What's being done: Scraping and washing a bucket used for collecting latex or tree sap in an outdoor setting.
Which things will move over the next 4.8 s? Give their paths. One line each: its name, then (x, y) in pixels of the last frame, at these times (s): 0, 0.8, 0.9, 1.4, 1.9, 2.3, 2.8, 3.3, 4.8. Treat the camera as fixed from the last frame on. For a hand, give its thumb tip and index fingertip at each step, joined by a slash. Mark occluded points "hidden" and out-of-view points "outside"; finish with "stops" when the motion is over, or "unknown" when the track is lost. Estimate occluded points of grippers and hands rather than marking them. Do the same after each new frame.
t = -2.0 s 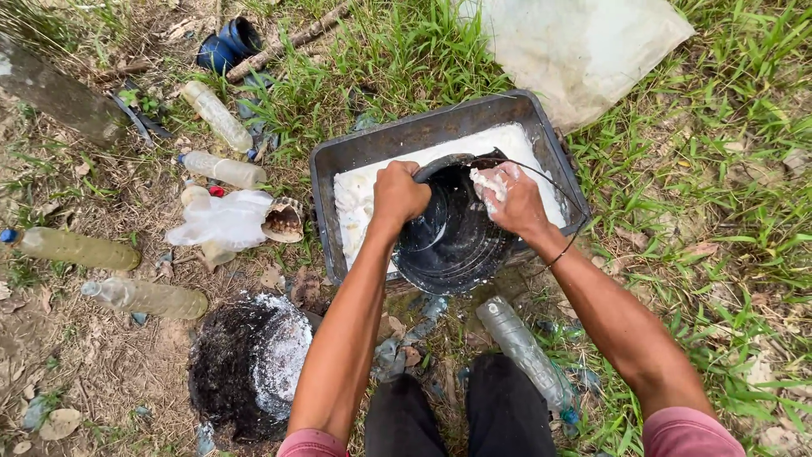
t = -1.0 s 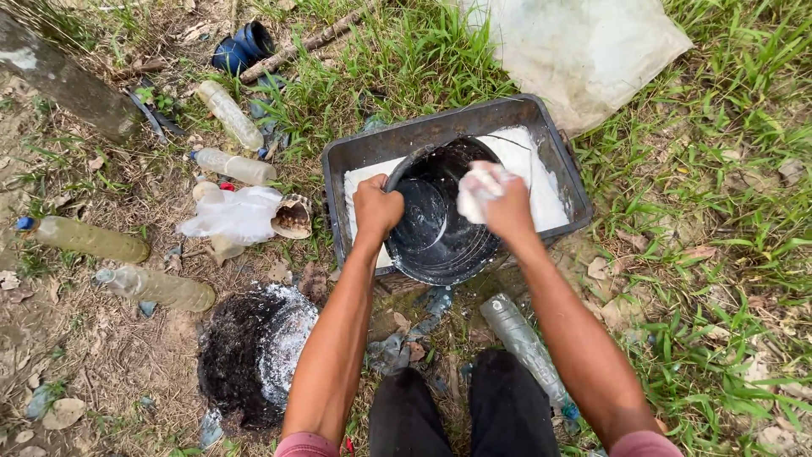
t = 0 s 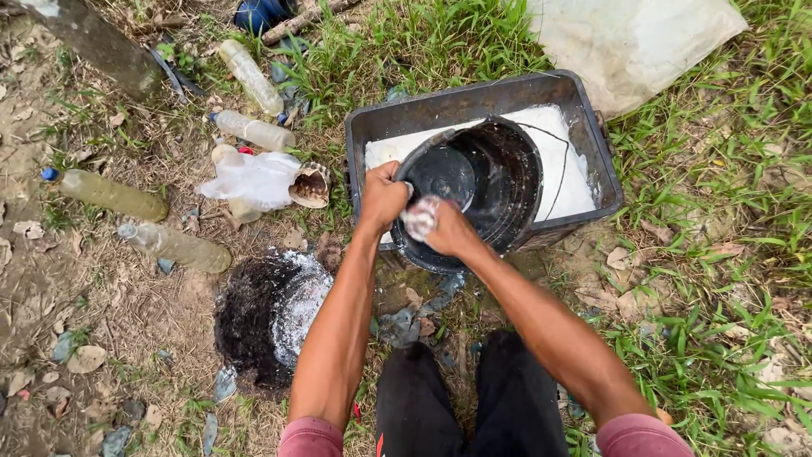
black plastic bucket with wire handle: (466, 194) (457, 192) (451, 191) (447, 194) (446, 191) (448, 190) (451, 188) (455, 191) (471, 198)
white lump of coagulated latex: (420, 218) (410, 241) (423, 233) (410, 201) (397, 192) (397, 190) (403, 183) (406, 192) (465, 164)
left hand: (403, 190)/(406, 189) (398, 196)/(388, 197) (394, 186)/(389, 192) (363, 179)/(385, 184) (363, 183)/(386, 188) (361, 190)/(385, 192) (364, 190)/(388, 197) (366, 192)/(387, 197) (408, 223)/(416, 207)
right hand: (421, 224)/(416, 211) (413, 242)/(402, 231) (414, 245)/(401, 237) (398, 218)/(390, 204) (392, 192)/(396, 177) (389, 195)/(387, 176) (397, 188)/(399, 169) (402, 201)/(401, 184) (460, 162)/(468, 160)

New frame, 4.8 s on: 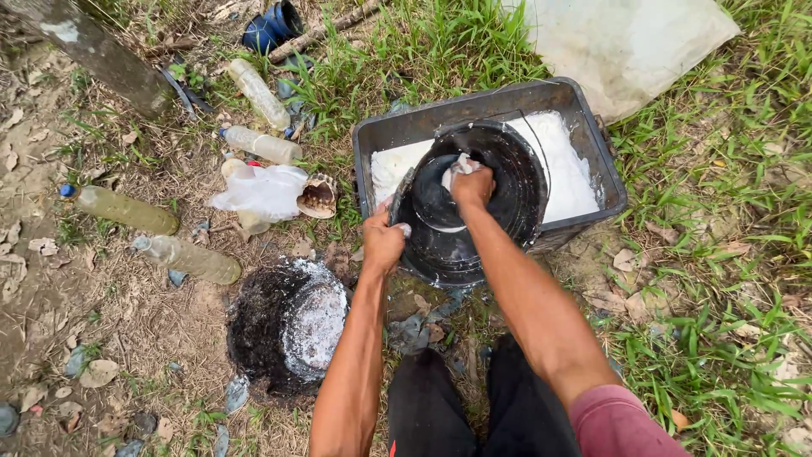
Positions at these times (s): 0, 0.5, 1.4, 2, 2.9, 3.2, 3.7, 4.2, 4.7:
black plastic bucket with wire handle: (467, 203) (473, 212) (492, 218) (494, 216) (494, 213) (494, 206) (452, 203) (401, 194) (398, 193)
white lump of coagulated latex: (461, 170) (464, 165) (483, 170) (496, 174) (532, 185) (463, 254) (445, 271) (511, 222) (479, 201)
left hand: (405, 230)/(412, 213) (414, 217)/(420, 215) (451, 202)/(455, 201) (458, 192)/(456, 188) (482, 181)/(476, 170) (454, 187)/(456, 179) (396, 217)/(406, 203) (363, 230)/(358, 209) (387, 243)/(340, 221)
right hand: (455, 169)/(463, 166) (451, 183)/(466, 174) (476, 213)/(479, 206) (474, 193)/(472, 183) (521, 211)/(524, 208) (460, 259)/(457, 251) (452, 282)/(425, 272) (495, 220)/(500, 204) (473, 188)/(469, 185)

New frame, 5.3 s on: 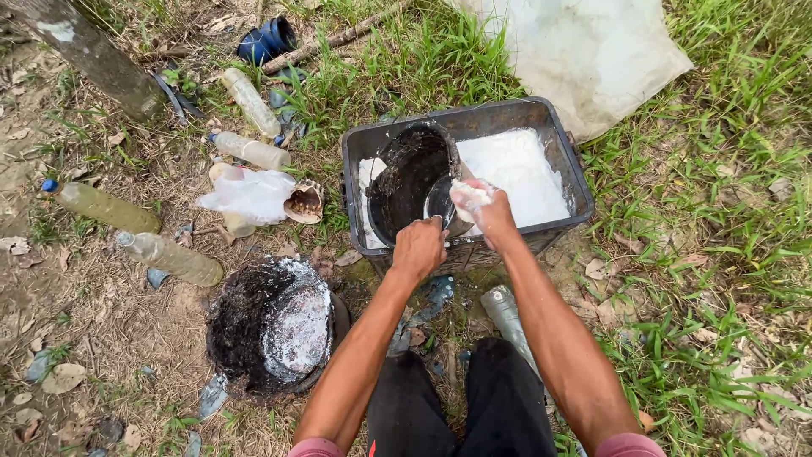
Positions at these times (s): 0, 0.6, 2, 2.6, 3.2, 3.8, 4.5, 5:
black plastic bucket with wire handle: (414, 184) (434, 184) (434, 204) (436, 206) (438, 207) (437, 207) (432, 208) (430, 209)
white lump of coagulated latex: (468, 198) (551, 166) (516, 124) (474, 143) (479, 137) (528, 138) (442, 139) (422, 145)
left hand: (443, 232)/(433, 230) (396, 243)/(414, 236) (374, 241)/(401, 249) (386, 236)/(402, 248) stops
right hand: (461, 192)/(465, 183) (539, 150)/(538, 144) (506, 129)/(504, 113) (493, 150)/(493, 148) (478, 150)/(481, 140) (518, 129)/(518, 131) (446, 110)/(427, 112) (415, 116)/(401, 122)

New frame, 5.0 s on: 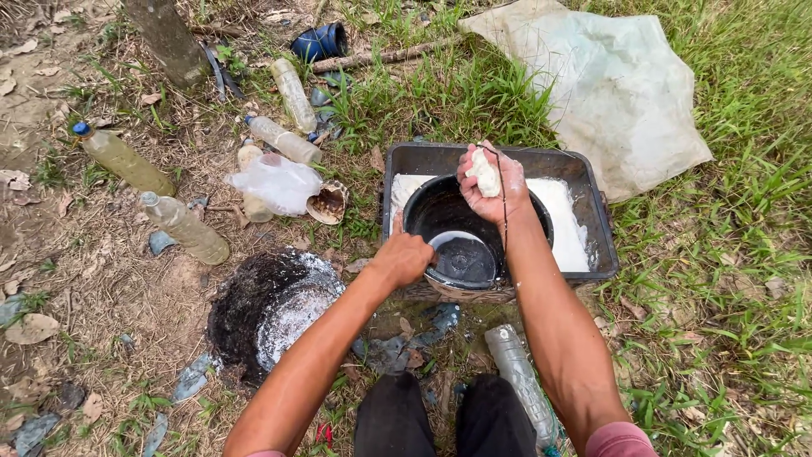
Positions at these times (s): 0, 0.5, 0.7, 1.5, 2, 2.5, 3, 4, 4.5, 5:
black plastic bucket with wire handle: (472, 234) (478, 235) (480, 235) (479, 234) (481, 236) (478, 235) (485, 236) (481, 233) (486, 238) (490, 246)
white lump of coagulated latex: (485, 171) (453, 191) (443, 226) (472, 156) (449, 176) (471, 153) (573, 131) (553, 187) (525, 249) (520, 240)
left hand: (422, 252)/(433, 264) (421, 254)/(429, 265) (422, 255)/(427, 265) (421, 255)/(427, 266) (421, 266)/(435, 265) (416, 258)/(436, 263) (422, 256)/(436, 266) (428, 221)/(412, 202) (478, 205)/(473, 179) (488, 217)/(494, 193)
right hand: (485, 143)/(471, 145) (443, 177)/(437, 177) (435, 227)/(442, 223) (464, 143)/(463, 142) (432, 174)/(433, 169) (467, 132)/(462, 139) (567, 138)/(577, 127) (544, 182)/(551, 177) (530, 265)/(522, 246) (518, 256)/(509, 239)

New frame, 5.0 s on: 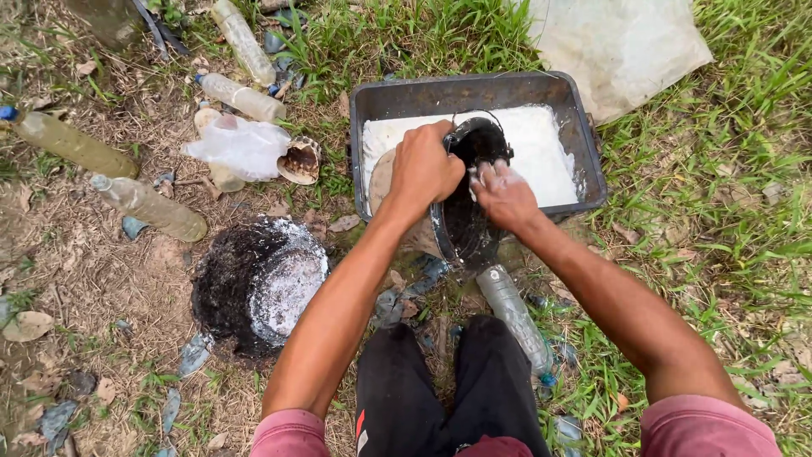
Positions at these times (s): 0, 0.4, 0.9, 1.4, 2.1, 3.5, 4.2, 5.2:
black plastic bucket with wire handle: (452, 190) (436, 192) (423, 188) (429, 187) (429, 190) (397, 177) (392, 180) (400, 165)
white lump of coagulated latex: (492, 175) (482, 210) (460, 221) (441, 239) (436, 206) (467, 205) (423, 247) (378, 174)
left hand: (445, 159)/(450, 129) (428, 157)/(435, 125) (442, 155)/(446, 127) (437, 159)/(448, 130) (426, 161)/(435, 134) (344, 179)/(346, 146) (337, 193)/(333, 167) (338, 191)/(341, 157)
right hand: (492, 193)/(481, 176) (478, 227)/(480, 221) (472, 235)/(469, 220) (451, 245)/(455, 241) (428, 223)/(438, 226) (452, 210)/(455, 198) (435, 257)/(404, 250) (386, 170)/(383, 152)

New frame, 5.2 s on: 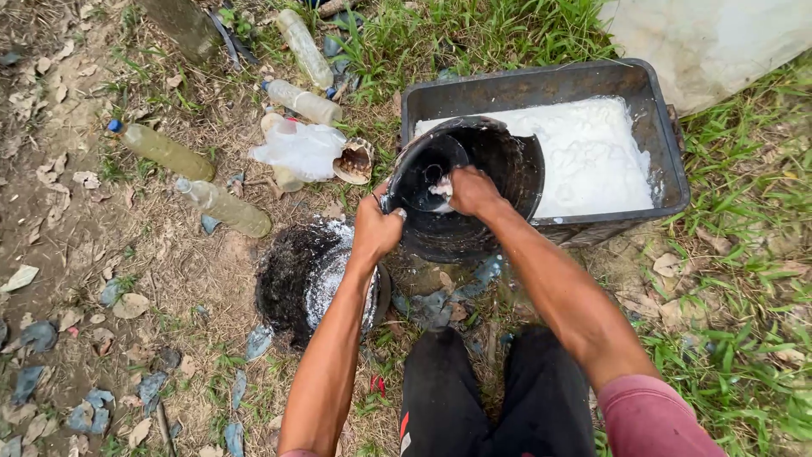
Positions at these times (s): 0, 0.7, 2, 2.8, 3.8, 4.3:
black plastic bucket with wire handle: (464, 188) (472, 170) (490, 201) (518, 187) (531, 193) (537, 187)
white lump of coagulated latex: (443, 190) (488, 173) (493, 123) (625, 120) (573, 94) (611, 80)
left hand: (399, 214)/(403, 180) (420, 191)/(409, 158) (464, 202)/(458, 159) (468, 189)/(458, 157) (510, 184)/(513, 154) (510, 180)/(511, 139)
right hand: (451, 186)/(449, 167) (475, 167)/(475, 152) (493, 109)/(497, 104) (630, 99)/(624, 97) (563, 84)/(574, 75) (597, 72)/(610, 72)

